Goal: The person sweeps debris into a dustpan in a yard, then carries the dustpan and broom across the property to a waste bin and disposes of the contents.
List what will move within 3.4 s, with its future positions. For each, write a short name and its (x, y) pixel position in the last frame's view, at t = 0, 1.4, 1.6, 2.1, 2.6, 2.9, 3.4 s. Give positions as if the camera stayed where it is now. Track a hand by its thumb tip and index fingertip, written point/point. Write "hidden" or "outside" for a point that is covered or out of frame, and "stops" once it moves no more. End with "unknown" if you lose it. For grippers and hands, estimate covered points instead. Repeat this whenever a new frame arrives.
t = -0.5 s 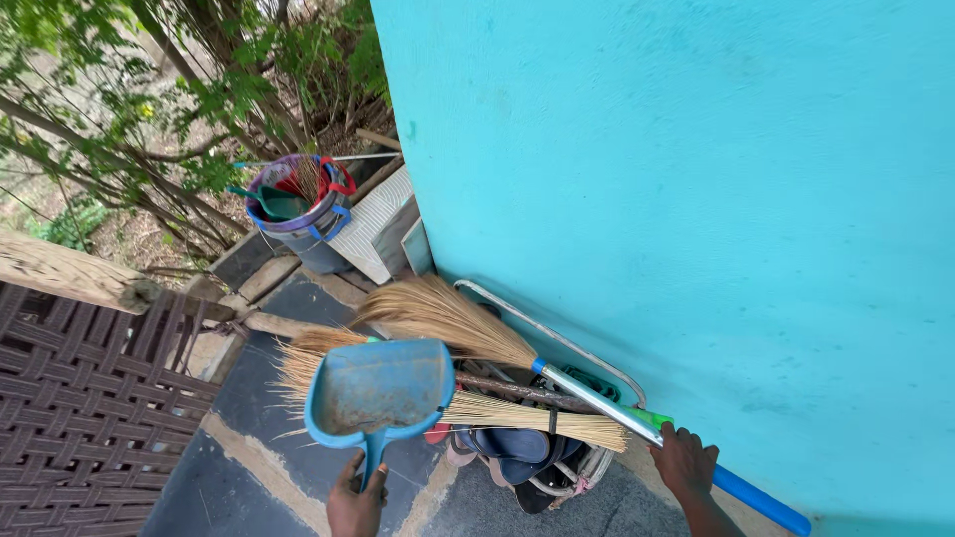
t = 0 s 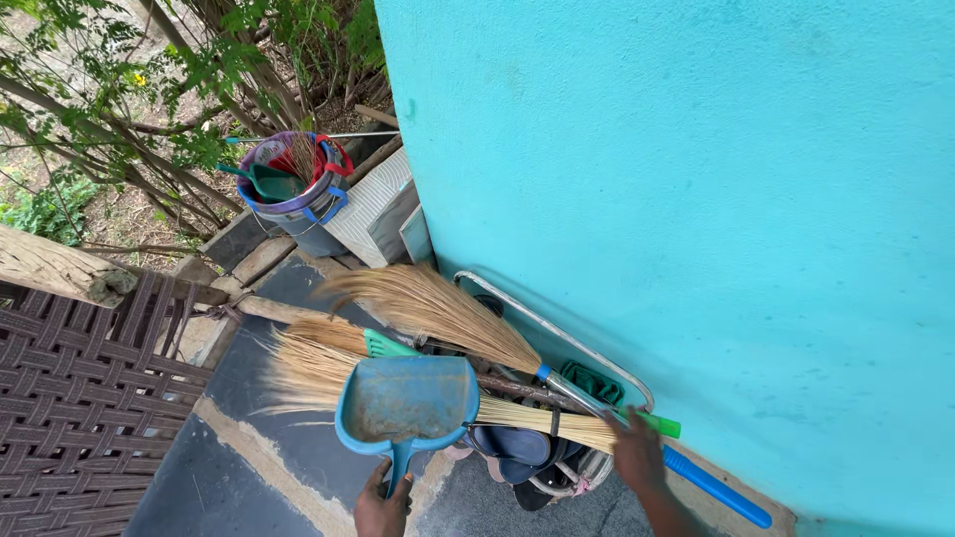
blue plastic dustpan: (406, 406) (305, 229) (318, 216) (304, 175) (270, 146) stops
grass broom with blue and silver handle: (555, 380) (496, 395) hidden hidden hidden hidden hidden
left hand: (410, 475)/(389, 460) (178, 288)/(190, 273) (134, 219)/(145, 209) (168, 149)/(171, 146) (173, 158)/(174, 155) (179, 154)/(181, 150) (218, 159)/(220, 146)
right hand: (618, 437)/(612, 399) (317, 288)/(317, 294) (327, 255)/(325, 255) (310, 179)/(309, 174) (279, 133)/(279, 122) (283, 189)/(287, 185) (327, 230)/(340, 221)

